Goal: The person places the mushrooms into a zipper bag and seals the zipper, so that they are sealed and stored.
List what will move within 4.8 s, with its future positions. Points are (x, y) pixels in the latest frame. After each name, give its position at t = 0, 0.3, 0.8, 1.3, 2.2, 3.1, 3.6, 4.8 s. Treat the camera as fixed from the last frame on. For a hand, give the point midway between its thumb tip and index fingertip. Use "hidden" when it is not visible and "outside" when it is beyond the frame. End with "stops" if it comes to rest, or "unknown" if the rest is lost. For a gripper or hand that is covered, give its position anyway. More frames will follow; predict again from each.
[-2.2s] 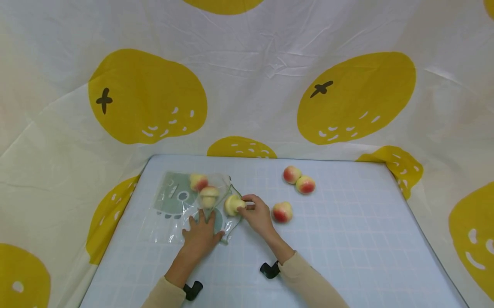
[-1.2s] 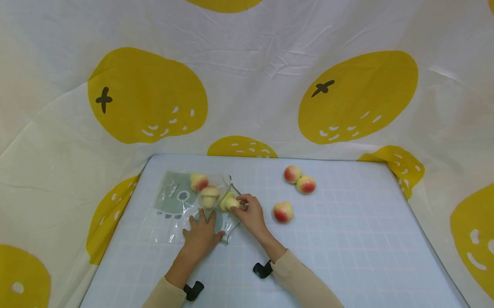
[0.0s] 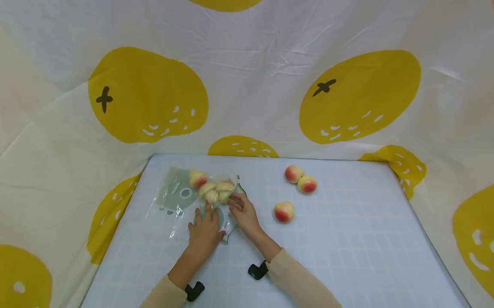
red-capped toy mushroom: (225, 191) (221, 187) (217, 184) stops
right hand: (229, 203) (227, 201) (219, 200) (229, 202) (257, 201) (283, 195) (299, 187) (314, 177)

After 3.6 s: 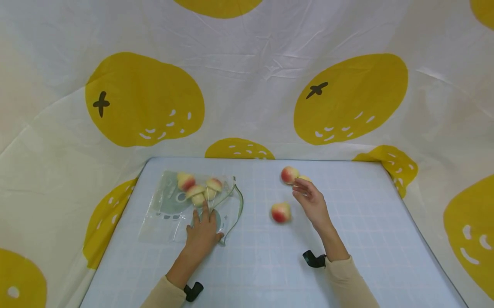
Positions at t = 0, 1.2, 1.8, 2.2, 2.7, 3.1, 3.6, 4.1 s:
red-capped toy mushroom: (304, 180) (304, 180) (302, 185) (303, 185) (306, 185) (302, 185) (293, 188) (279, 191)
right hand: (294, 187) (309, 177) (305, 181) (306, 182) (308, 183) (304, 183) (295, 186) (279, 190)

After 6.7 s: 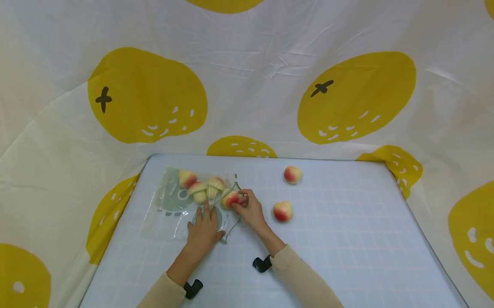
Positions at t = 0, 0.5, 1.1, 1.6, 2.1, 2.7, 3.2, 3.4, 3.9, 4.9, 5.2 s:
red-capped toy mushroom: (230, 199) (221, 191) (214, 187) stops
right hand: (234, 200) (231, 200) (224, 200) (233, 200) (240, 198) (250, 196) (267, 192) (275, 192) (290, 195) (288, 206) (288, 206)

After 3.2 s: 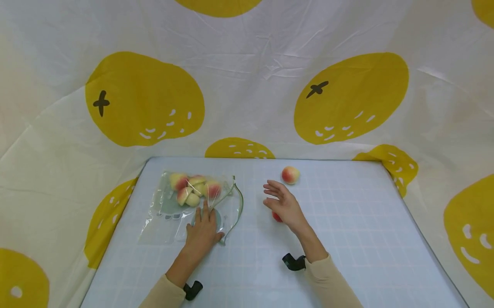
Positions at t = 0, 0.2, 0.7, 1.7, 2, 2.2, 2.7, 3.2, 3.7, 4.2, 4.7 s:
red-capped toy mushroom: (277, 216) (277, 216) (277, 216) (277, 216) (280, 211) (280, 211) (280, 212) (280, 211) (273, 208) (256, 205) (237, 207)
right hand: (265, 192) (273, 192) (288, 195) (286, 206) (286, 206) (286, 207) (285, 209) (285, 208) (277, 204) (258, 201) (239, 203)

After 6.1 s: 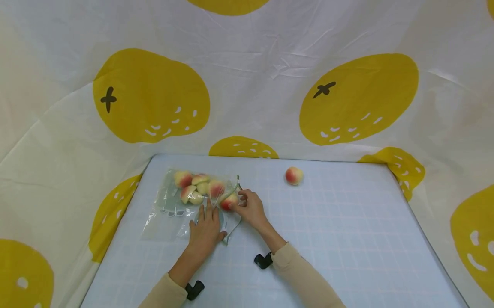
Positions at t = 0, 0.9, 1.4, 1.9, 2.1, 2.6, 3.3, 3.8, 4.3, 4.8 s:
red-capped toy mushroom: (229, 201) (220, 190) (215, 187) stops
right hand: (232, 201) (228, 200) (223, 203) (225, 202) (230, 204) (245, 201) (267, 196) (286, 186) (303, 172) (301, 171)

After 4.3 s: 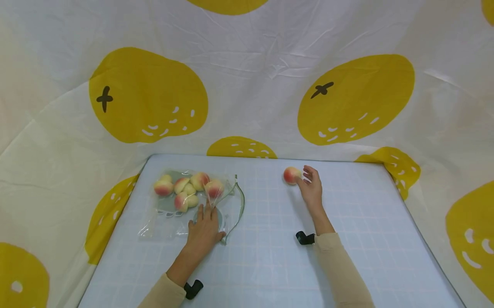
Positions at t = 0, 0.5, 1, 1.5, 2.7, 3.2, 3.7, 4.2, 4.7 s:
red-capped toy mushroom: (292, 175) (292, 175) (292, 175) (292, 175) (292, 176) (289, 178) (282, 181) (271, 186) (257, 192)
right hand: (301, 172) (299, 171) (298, 172) (297, 173) (297, 174) (293, 176) (286, 180) (274, 184) (259, 192)

